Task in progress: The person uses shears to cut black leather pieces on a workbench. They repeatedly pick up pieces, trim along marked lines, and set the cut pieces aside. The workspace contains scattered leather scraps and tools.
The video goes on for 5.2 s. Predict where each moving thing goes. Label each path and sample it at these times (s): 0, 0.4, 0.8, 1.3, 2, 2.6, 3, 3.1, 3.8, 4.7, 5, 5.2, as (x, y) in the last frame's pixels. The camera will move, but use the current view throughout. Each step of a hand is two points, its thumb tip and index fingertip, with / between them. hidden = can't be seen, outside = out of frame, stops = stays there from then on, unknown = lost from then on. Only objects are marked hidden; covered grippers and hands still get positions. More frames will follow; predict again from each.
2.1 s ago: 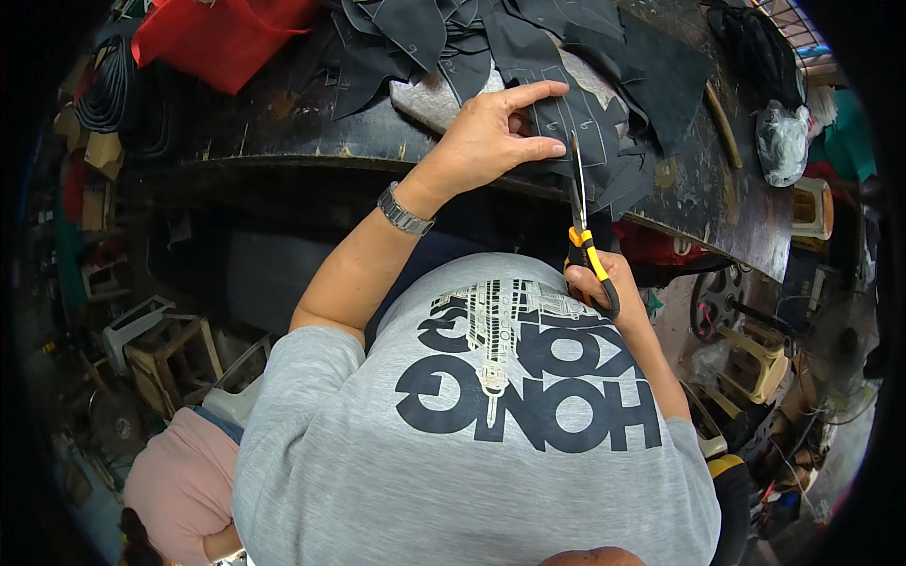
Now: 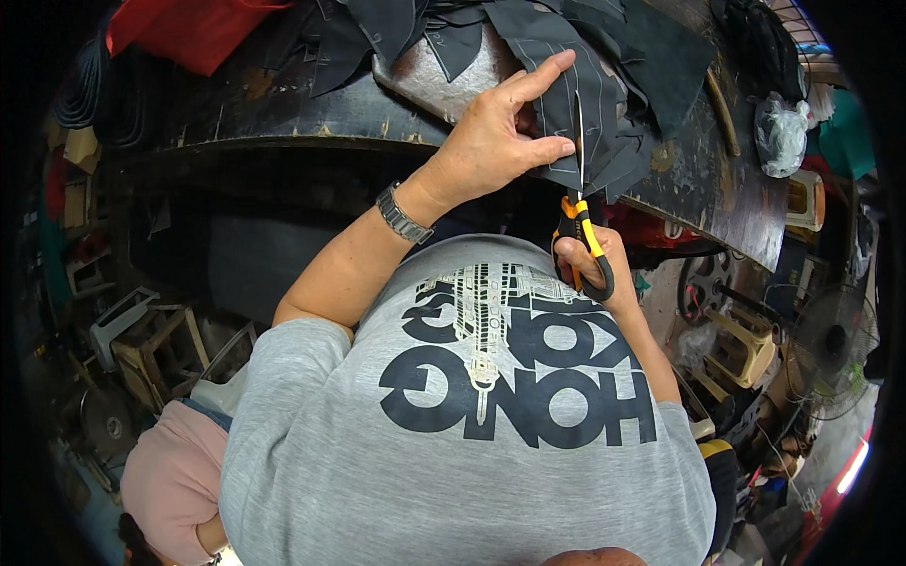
yellow and black shears: (579, 209) (578, 202) (586, 205) (583, 207) (576, 184) (574, 187) (568, 190) (570, 197) (565, 209) (629, 174) (619, 183) (579, 185)
narrow black leather strip: (558, 102) (556, 101) (555, 105) (552, 110) (547, 100) (545, 103) (532, 115) (522, 101) (523, 137) (564, 99) (541, 40) (548, 67)
left hand: (571, 150)/(572, 59) (563, 133)/(569, 62) (571, 140)/(565, 45) (567, 140)/(564, 52) (558, 134)/(546, 41) (557, 136)/(546, 44) (540, 106)/(549, 53) (532, 127)/(556, 87) (527, 173)/(559, 139) (569, 79)/(586, 34) (518, 47)/(531, 11) (519, 68)/(524, 44)
right hand: (550, 239)/(560, 255) (544, 237)/(560, 253) (556, 229)/(559, 238) (549, 235)/(563, 249) (552, 214)/(557, 228) (541, 220)/(561, 237) (552, 229)/(561, 242) (573, 243)/(571, 251) (559, 264)/(571, 255) (595, 203)/(593, 215) (589, 207)/(587, 223) (558, 213)/(558, 233)

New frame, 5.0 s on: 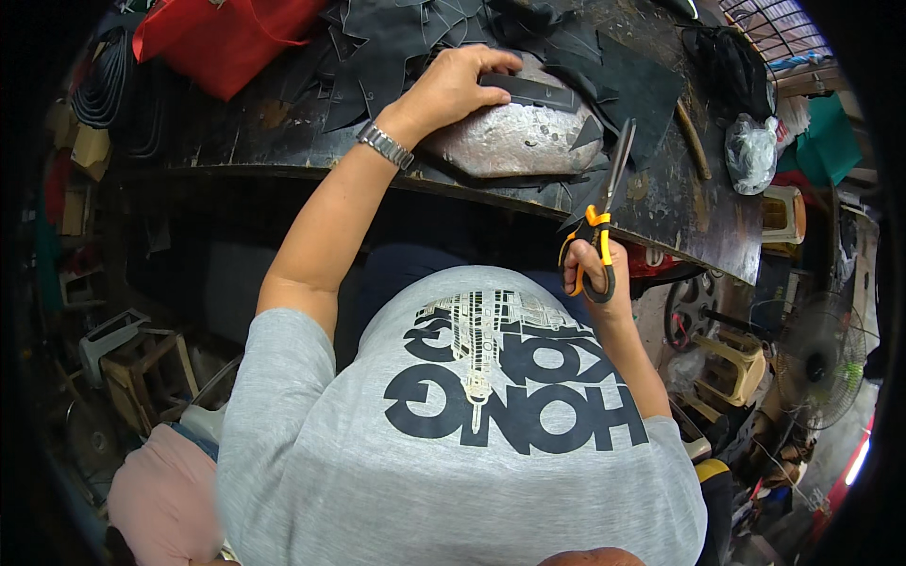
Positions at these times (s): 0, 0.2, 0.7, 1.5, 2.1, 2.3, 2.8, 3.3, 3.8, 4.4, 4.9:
yellow and black shears: (597, 218) (561, 222) (559, 222) (555, 224) (555, 227) (556, 228) (558, 219) (557, 223) (558, 215) (556, 218) (563, 214)
narrow black leather strip: (527, 91) (532, 115) (550, 153) (538, 134) (535, 134) (533, 135) (536, 116) (533, 116) (534, 120) (531, 125) (534, 137)
left hand: (506, 97)/(518, 64) (507, 118)/(511, 95) (544, 151)/(567, 125) (541, 164)/(545, 105) (539, 163)/(542, 104) (539, 161)/(541, 107) (546, 160)/(547, 93) (543, 162)/(542, 94) stops
right hand: (571, 241)/(570, 256) (543, 248)/(544, 267) (547, 246)/(534, 263) (529, 256)/(537, 262) (530, 254)/(539, 272) (529, 258)/(540, 273) (536, 251)/(544, 263) (529, 254)/(539, 268) (536, 243)/(543, 263) (530, 247)/(543, 266) (536, 235)/(543, 256)

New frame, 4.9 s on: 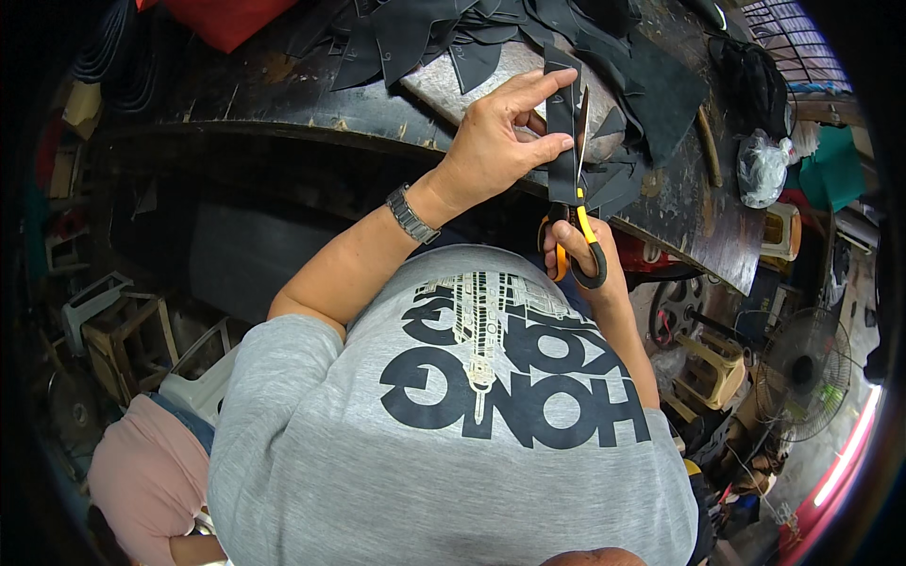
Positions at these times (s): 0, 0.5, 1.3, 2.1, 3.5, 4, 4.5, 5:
yellow and black shears: (579, 202) (576, 207) (584, 207) (576, 219) (663, 172) (703, 185) stops
narrow black leather strip: (562, 120) (558, 124) (569, 140) (556, 130) hidden hidden hidden hidden
wide marked black leather piece: (609, 14) (609, 14) (609, 14) (609, 14) (609, 14) (609, 14) (610, 17) (596, 72)
left hand: (569, 146)/(573, 76) (566, 148)/(567, 76) (568, 175)/(577, 107) (532, 145)/(554, 132) outside (534, 5)/outside (597, 16)/(618, 4) (574, 85)/(597, 80)
right hand: (550, 222)/(552, 243) (542, 227)/(553, 253) (559, 219)/(555, 245) (561, 255)/(562, 259) (631, 182)/(630, 196) (677, 177)/(672, 182) stops

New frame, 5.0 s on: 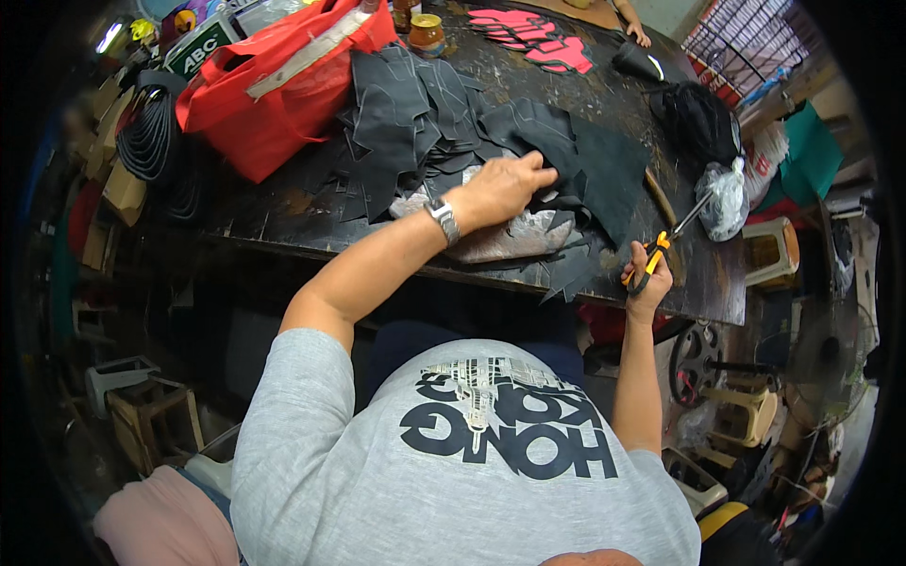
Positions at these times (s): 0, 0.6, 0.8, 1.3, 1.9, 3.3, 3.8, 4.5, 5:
yellow and black shears: (662, 242) (662, 241) (662, 242) (661, 242) (663, 242) (544, 294) (570, 286) (560, 302) (553, 303)
wide marked black leather piece: (545, 173) (549, 201) (576, 230) (496, 203) (577, 227) (504, 183) (528, 211) (497, 224) (496, 225)
left hand: (529, 189)/(547, 179) (557, 251)/(545, 234) (561, 256)/(559, 233) (507, 203)/(494, 189) (568, 266)/(560, 250) (504, 200)/(493, 151) (536, 252)/(527, 201) (490, 251)/(468, 193) (494, 259)/(485, 212)
right hand: (634, 243)/(636, 248) (637, 242)/(637, 250) (635, 243)/(636, 249) (634, 244)/(635, 249) (635, 243)/(636, 250) (544, 320)/(534, 328) (560, 305)/(554, 324) (540, 326)/(543, 338) (533, 327)/(535, 338)

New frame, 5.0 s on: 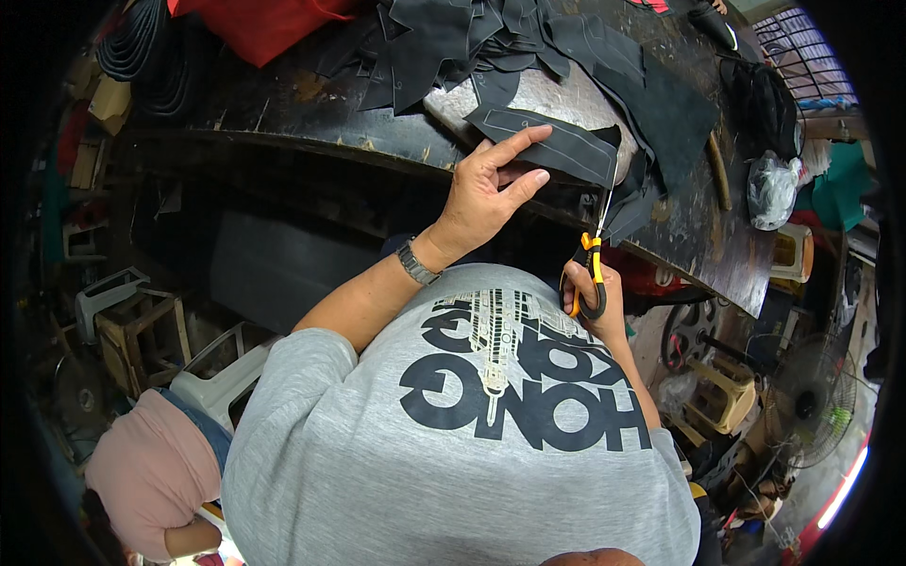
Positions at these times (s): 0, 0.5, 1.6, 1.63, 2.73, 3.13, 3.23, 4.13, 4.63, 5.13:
yellow and black shears: (592, 243) (597, 237) (580, 219) (580, 220) (581, 219) (581, 219) (579, 219) (564, 227) stops
wide marked black leather piece: (552, 143) (574, 121) (543, 118) (543, 119) (520, 153) (497, 152) (498, 153) (549, 129) stops
left hand: (544, 181)/(542, 124) (607, 163)/(612, 124) (588, 152)/(582, 104) (587, 151)/(581, 104) (520, 183)/(547, 150) (483, 148)/(505, 130) (485, 145)/(505, 127) (555, 164)/(564, 103) stops
right hand: (565, 264)/(564, 276) (571, 257)/(565, 268) (548, 241)/(550, 254) (548, 241)/(551, 253) (568, 232)/(563, 256) (561, 235)/(557, 258) (561, 235)/(557, 258) (544, 261)/(542, 261) (539, 255)/(541, 267) (536, 254)/(540, 266)

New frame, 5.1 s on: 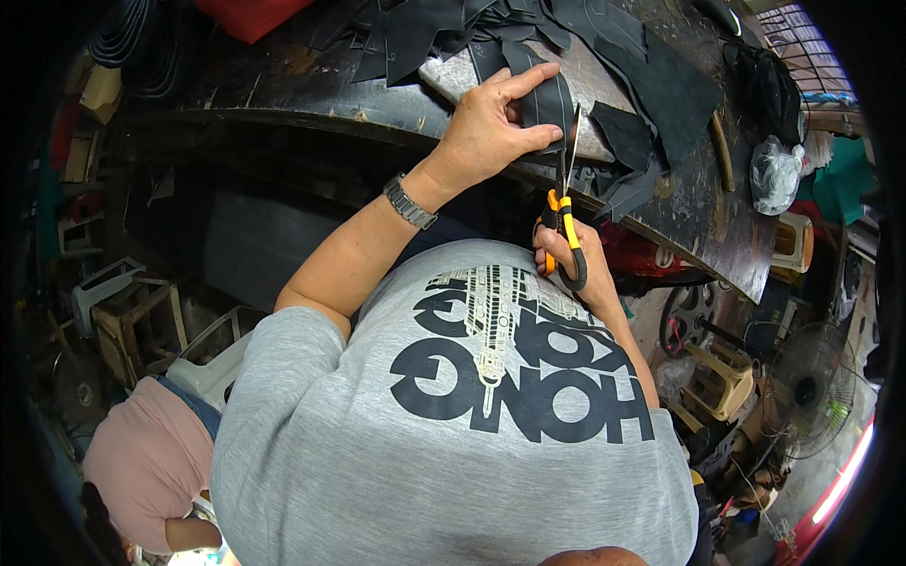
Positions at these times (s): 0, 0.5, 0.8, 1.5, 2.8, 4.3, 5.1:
wide marked black leather piece: (544, 99) (544, 98) (541, 97) (541, 102) (543, 115) (556, 126) (551, 129)
left hand: (556, 137)/(559, 74) (554, 135)/(558, 70) (552, 133)/(556, 67) (554, 141)/(557, 70) (556, 157)/(563, 85) (564, 145)/(567, 76) (559, 150)/(558, 80)

